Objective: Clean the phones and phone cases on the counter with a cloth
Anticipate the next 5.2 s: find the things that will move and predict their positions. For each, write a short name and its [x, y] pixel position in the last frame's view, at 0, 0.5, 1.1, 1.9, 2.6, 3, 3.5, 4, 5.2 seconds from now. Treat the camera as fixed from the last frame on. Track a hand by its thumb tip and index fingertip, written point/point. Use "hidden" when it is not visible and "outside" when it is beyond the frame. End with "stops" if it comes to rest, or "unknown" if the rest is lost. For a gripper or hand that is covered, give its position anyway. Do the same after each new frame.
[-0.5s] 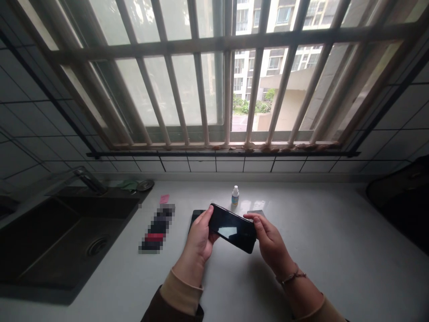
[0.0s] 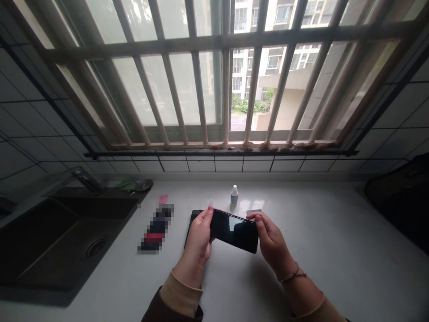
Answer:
black smartphone: [234, 231] [230, 214] [238, 245] [241, 240] [240, 239] [239, 238] [243, 235] stops
smartphone with light-colored edge: [192, 223] [192, 223] [192, 223] [192, 223] [204, 222] [209, 222] [223, 222] [244, 239] [225, 225]
left hand: [214, 206]/[218, 211] [204, 206]/[209, 206] [222, 211]/[224, 219] [209, 218]/[199, 211] [208, 223]/[199, 216] [214, 222]/[204, 213] [228, 224]/[221, 215] [246, 230]/[239, 224] [203, 207]/[207, 212]
right hand: [257, 217]/[248, 220] [252, 219]/[251, 239] [255, 214]/[240, 219] [244, 225]/[242, 232] [245, 228]/[246, 223] [244, 227]/[245, 223] [245, 220]/[240, 216] [255, 215]/[246, 224] [242, 225]/[240, 247]

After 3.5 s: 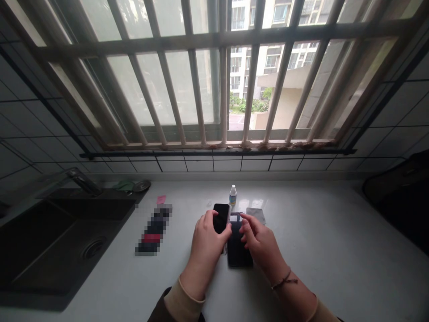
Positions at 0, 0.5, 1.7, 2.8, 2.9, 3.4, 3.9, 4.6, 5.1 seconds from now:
smartphone with light-colored edge: [220, 224] [241, 240] [222, 227] [226, 215] [225, 218] [227, 233] [224, 225] [212, 233] [212, 233]
left hand: [226, 224]/[219, 215] [244, 231]/[238, 225] [201, 208]/[205, 213] [206, 208]/[208, 210] [205, 207]/[207, 209] [212, 209]/[217, 212] [233, 222]/[214, 206] [217, 227]/[205, 220] [215, 229]/[204, 223]
right hand: [243, 220]/[239, 216] [253, 215]/[244, 224] [240, 226]/[239, 247] [236, 227]/[241, 249] [234, 230]/[236, 255] [232, 234]/[237, 250] [230, 236]/[237, 248] [243, 224]/[237, 231] [243, 223]/[239, 230]

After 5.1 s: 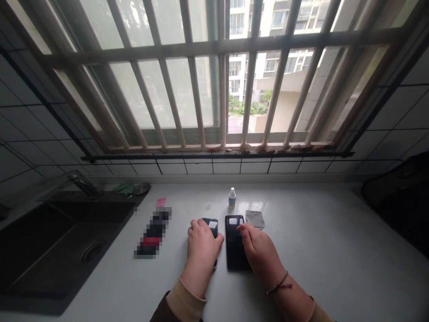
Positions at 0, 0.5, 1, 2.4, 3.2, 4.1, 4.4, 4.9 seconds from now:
smartphone with light-colored edge: [210, 235] [200, 246] stops
small white spray bottle: [232, 198] [232, 198] [232, 198] [232, 196] [240, 239] [233, 236] [235, 234] [242, 227]
left hand: [214, 232]/[204, 225] [216, 225]/[203, 224] [213, 204]/[213, 203] [240, 197]/[236, 196] [248, 237]/[245, 242] [244, 234]/[237, 221] [243, 232]/[239, 220] [241, 234]/[241, 224]
right hand: [242, 225]/[238, 232] [241, 225]/[241, 238] [241, 225]/[242, 237] [254, 221]/[252, 210] [248, 230]/[250, 221] [241, 236]/[241, 232] [238, 236]/[239, 232] [248, 233]/[254, 221]

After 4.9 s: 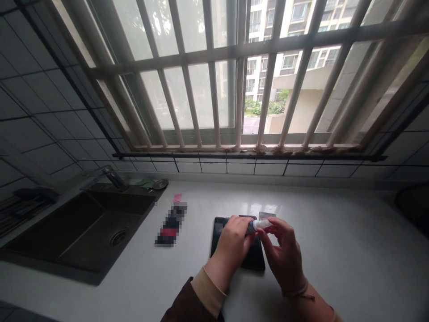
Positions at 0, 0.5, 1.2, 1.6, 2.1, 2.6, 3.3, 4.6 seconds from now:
smartphone with light-colored edge: [219, 234] [219, 234] [219, 234] [219, 234] [219, 234] [219, 234] [219, 234] [249, 227]
small white spray bottle: [257, 225] [224, 193] stops
left hand: [254, 233]/[255, 223] [228, 200]/[226, 196] [229, 204]/[226, 198] [227, 204]/[220, 194] [256, 232]/[250, 245] [254, 231]/[246, 245] [254, 231]/[246, 244] [250, 233]/[244, 215]
right hand: [262, 232]/[269, 221] [260, 231]/[266, 221] [260, 230]/[266, 220] [263, 230]/[262, 227] [251, 236]/[249, 245] [271, 218]/[269, 217] [274, 221]/[274, 222] [261, 221]/[253, 223]

